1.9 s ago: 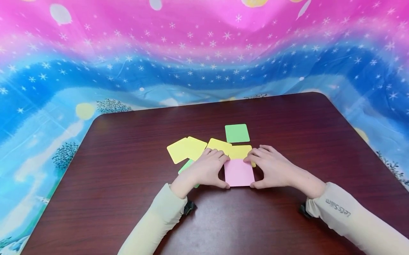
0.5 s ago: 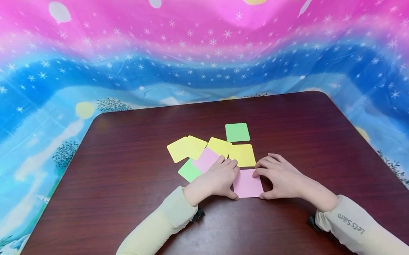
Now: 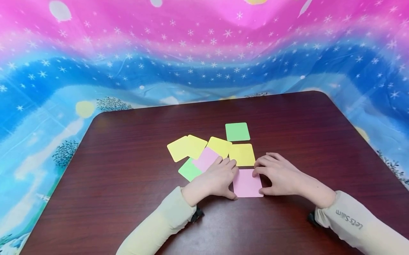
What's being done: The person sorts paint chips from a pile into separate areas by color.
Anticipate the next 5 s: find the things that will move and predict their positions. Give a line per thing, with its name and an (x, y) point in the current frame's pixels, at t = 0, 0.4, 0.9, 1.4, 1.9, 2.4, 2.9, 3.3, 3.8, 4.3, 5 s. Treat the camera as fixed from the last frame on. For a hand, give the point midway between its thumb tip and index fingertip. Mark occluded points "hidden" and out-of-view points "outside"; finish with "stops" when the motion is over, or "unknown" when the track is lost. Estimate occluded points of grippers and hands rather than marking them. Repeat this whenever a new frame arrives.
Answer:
yellow paint chip: (196, 147) (196, 147) (196, 147) (196, 147) (196, 147) (196, 147) (196, 146) (196, 146) (196, 146) (198, 143) (205, 144)
left hand: (238, 187) (236, 183) (223, 170) (207, 159) (194, 149) (192, 153) (192, 155) (192, 152) (192, 150) (195, 148) (201, 146)
right hand: (260, 185) (257, 179) (243, 163) (227, 154) (213, 147) (206, 145) (204, 145) (202, 143) (201, 142) (202, 142) (212, 142)

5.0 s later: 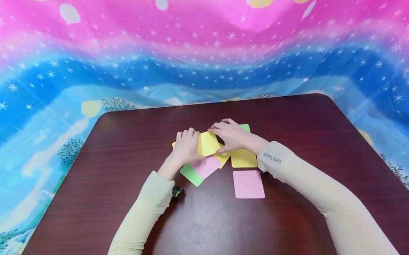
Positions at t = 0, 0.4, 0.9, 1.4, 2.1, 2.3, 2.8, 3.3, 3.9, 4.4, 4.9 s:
yellow paint chip: (208, 144) (213, 143) (221, 144) (231, 147) (240, 152) (242, 152) (244, 152) (245, 153) (246, 154) stops
left hand: (203, 147) (209, 146) (215, 146) (225, 151) (234, 155) (237, 155) (240, 155) (240, 156) (242, 157) (241, 159) (239, 160)
right hand: (215, 142) (221, 143) (231, 143) (241, 147) (249, 153) (252, 153) (255, 153) (255, 155) stops

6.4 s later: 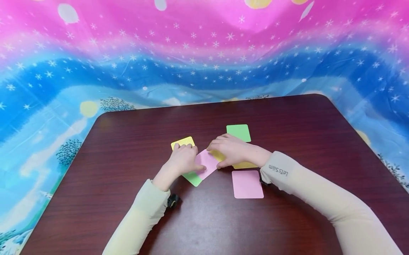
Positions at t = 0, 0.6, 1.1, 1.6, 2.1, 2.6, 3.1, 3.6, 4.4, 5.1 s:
pink paint chip: (206, 164) (206, 164) (207, 164) (208, 162) (213, 156) (219, 156) (227, 158) (235, 164) (244, 175) (247, 183)
left hand: (201, 164) (203, 170) (202, 170) (201, 166) (206, 161) (213, 161) (220, 162) (228, 169) (237, 180) (241, 188)
right hand: (215, 160) (210, 163) (209, 162) (211, 160) (218, 154) (227, 154) (235, 157) (243, 165) (255, 181) (258, 189)

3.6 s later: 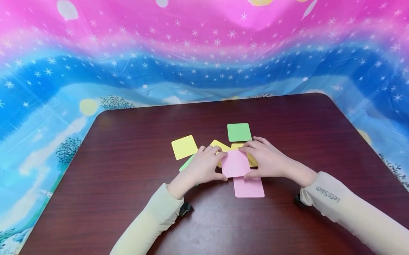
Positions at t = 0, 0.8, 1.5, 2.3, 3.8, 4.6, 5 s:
pink paint chip: (236, 164) (245, 175) (248, 182) stops
left hand: (229, 168) (238, 179) (242, 187) (240, 188) (217, 159) (210, 158) (211, 158)
right hand: (244, 165) (256, 180) (259, 188) (259, 189) (230, 155) (229, 152) (227, 152)

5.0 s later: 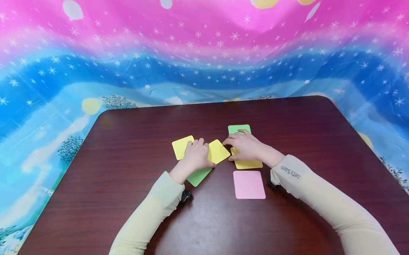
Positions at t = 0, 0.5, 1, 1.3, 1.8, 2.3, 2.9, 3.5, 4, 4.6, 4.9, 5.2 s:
yellow paint chip: (217, 152) (219, 153) (220, 152) (221, 150) (224, 148) (233, 150) (246, 155) (249, 156) (250, 156) (248, 158) (254, 154) (254, 154)
left hand: (212, 159) (215, 158) (215, 156) (214, 153) (218, 149) (225, 152) (235, 158) (241, 160) (242, 161) (238, 160) (230, 159) (223, 158)
right hand: (229, 153) (222, 151) (222, 151) (223, 150) (229, 147) (239, 150) (249, 154) (256, 160) (255, 160) (253, 158) (245, 158) (236, 158)

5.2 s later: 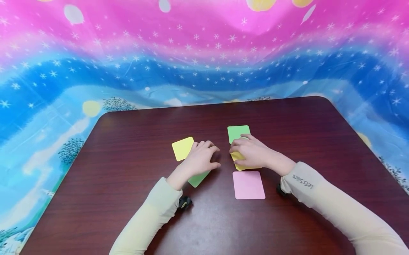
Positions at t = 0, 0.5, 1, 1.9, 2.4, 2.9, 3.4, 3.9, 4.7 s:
green paint chip: (199, 178) (199, 178) (198, 171) (202, 170) (203, 168) (206, 170) (209, 167) (218, 156) (228, 144)
left hand: (222, 159) (208, 161) (194, 169) (200, 174) (201, 174) (203, 174) (205, 170) (214, 159) (223, 145)
right hand: (235, 159) (222, 164) (212, 166) (208, 167) (209, 166) (213, 170) (216, 167) (225, 156) (235, 144)

